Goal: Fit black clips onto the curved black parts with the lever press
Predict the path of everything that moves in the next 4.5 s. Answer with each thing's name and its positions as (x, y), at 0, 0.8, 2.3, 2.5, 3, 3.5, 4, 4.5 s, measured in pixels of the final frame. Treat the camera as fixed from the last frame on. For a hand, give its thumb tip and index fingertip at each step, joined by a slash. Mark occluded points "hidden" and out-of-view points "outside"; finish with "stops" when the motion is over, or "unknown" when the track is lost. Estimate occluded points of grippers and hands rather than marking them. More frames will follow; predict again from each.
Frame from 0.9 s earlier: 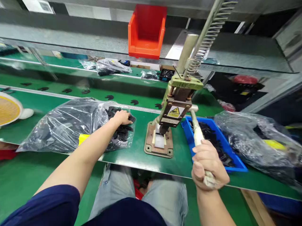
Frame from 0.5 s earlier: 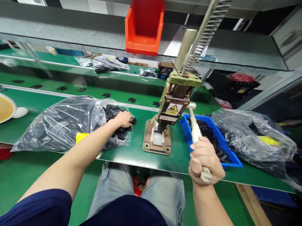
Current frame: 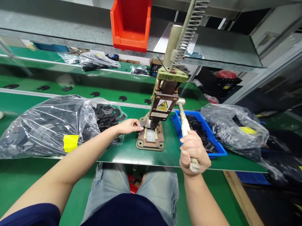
press lever with taped handle: (186, 129) (186, 129) (186, 128) (186, 128) (185, 128) (185, 127) (224, 100) (224, 100)
curved black plastic part: (141, 127) (147, 128) (150, 130) (150, 130) (150, 130) (150, 130) (148, 134) (150, 152)
curved black plastic part: hidden hidden (137, 119) (142, 122) (145, 124) (144, 130) (141, 132) (142, 151)
left hand: (143, 129)/(138, 128) (152, 129)/(149, 126) (140, 123)/(133, 121) (144, 124)/(138, 124) (149, 127)/(143, 127) (149, 128)/(144, 129) (147, 130)/(139, 132) (150, 149)/(142, 149)
right hand: (183, 150)/(183, 156) (184, 151)/(183, 156) (183, 149)/(184, 156) (183, 149)/(184, 156) (183, 150)/(184, 156) (184, 150)/(183, 156) (182, 124)/(189, 114) (149, 151)/(148, 151)

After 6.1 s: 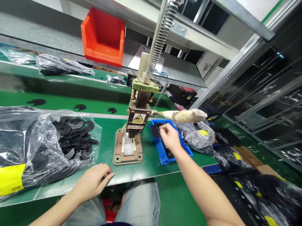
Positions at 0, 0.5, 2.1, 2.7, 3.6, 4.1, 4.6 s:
press lever with taped handle: (181, 116) (181, 116) (181, 116) (181, 116) (158, 136) stops
small black clip: hidden hidden (128, 174) (124, 154) hidden hidden hidden
left hand: (112, 173)/(108, 177) (111, 173)/(108, 178) (126, 179)/(130, 173) (120, 157)/(123, 156) (120, 138)/(123, 138) (96, 124)/(88, 119) (106, 126)/(103, 125)
right hand: (161, 127)/(160, 128) (162, 121)/(164, 118) unknown

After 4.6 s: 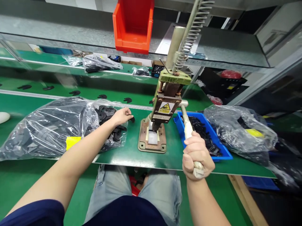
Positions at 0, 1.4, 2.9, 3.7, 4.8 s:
curved black plastic part: (132, 119) (150, 131) (152, 131) stops
curved black plastic part: hidden hidden (129, 120) (136, 126) (143, 130)
left hand: (133, 117)/(130, 116) (154, 131)/(153, 128) (128, 125)/(129, 118) (135, 130)/(136, 124) (149, 126)/(145, 129)

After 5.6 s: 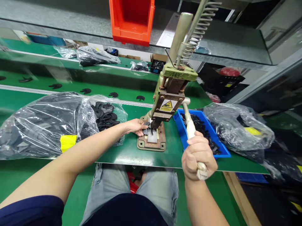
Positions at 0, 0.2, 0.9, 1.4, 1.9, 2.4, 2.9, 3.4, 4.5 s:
press lever with taped handle: (191, 129) (205, 127) (243, 103) stops
curved black plastic part: (152, 130) (152, 130) (152, 144) (157, 150) (155, 146) (152, 154) (173, 131) hidden hidden
curved black plastic part: (146, 128) (146, 129) (144, 145) (148, 150) (151, 156) (152, 162) (172, 133) hidden hidden
left hand: (150, 128)/(146, 128) (151, 127)/(147, 128) (151, 143)/(142, 144) (157, 152)/(148, 151) (155, 150)/(144, 153) (155, 155)/(150, 155) (139, 154)/(136, 157) (139, 155)/(135, 157) (146, 158)/(144, 157)
right hand: (188, 153)/(190, 161) (211, 144)/(213, 140) (149, 148)/(150, 144) (155, 154)/(154, 151) (155, 158)/(152, 155) (161, 157)/(158, 156) (178, 124)/(179, 130) (192, 100)/(196, 98) (195, 142)/(189, 144)

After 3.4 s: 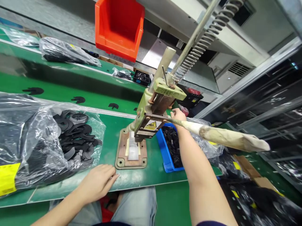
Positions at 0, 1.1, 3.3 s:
press lever with taped handle: (215, 134) (215, 134) (170, 154)
left hand: (116, 176)/(111, 179) (124, 181)/(123, 180) unknown
right hand: (169, 114)/(172, 112) (173, 158)/(167, 159) (167, 187)/(169, 191)

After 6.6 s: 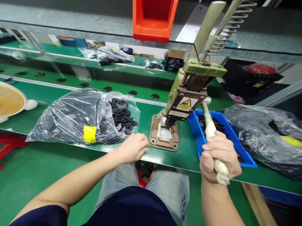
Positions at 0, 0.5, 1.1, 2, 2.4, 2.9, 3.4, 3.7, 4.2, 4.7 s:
curved black plastic part: hidden (129, 117) (152, 125) (164, 129) stops
curved black plastic part: hidden hidden hidden hidden hidden (136, 110) (150, 123) (151, 122) (158, 126) (158, 127)
left hand: (147, 149)/(149, 148) (124, 119)/(131, 116) (156, 122)/(150, 124) (167, 128)/(166, 127) (128, 109)/(127, 107) (136, 114)/(135, 107) (149, 125)/(149, 125) (153, 124)/(149, 125) (163, 126)/(157, 127) (164, 127)/(159, 127)

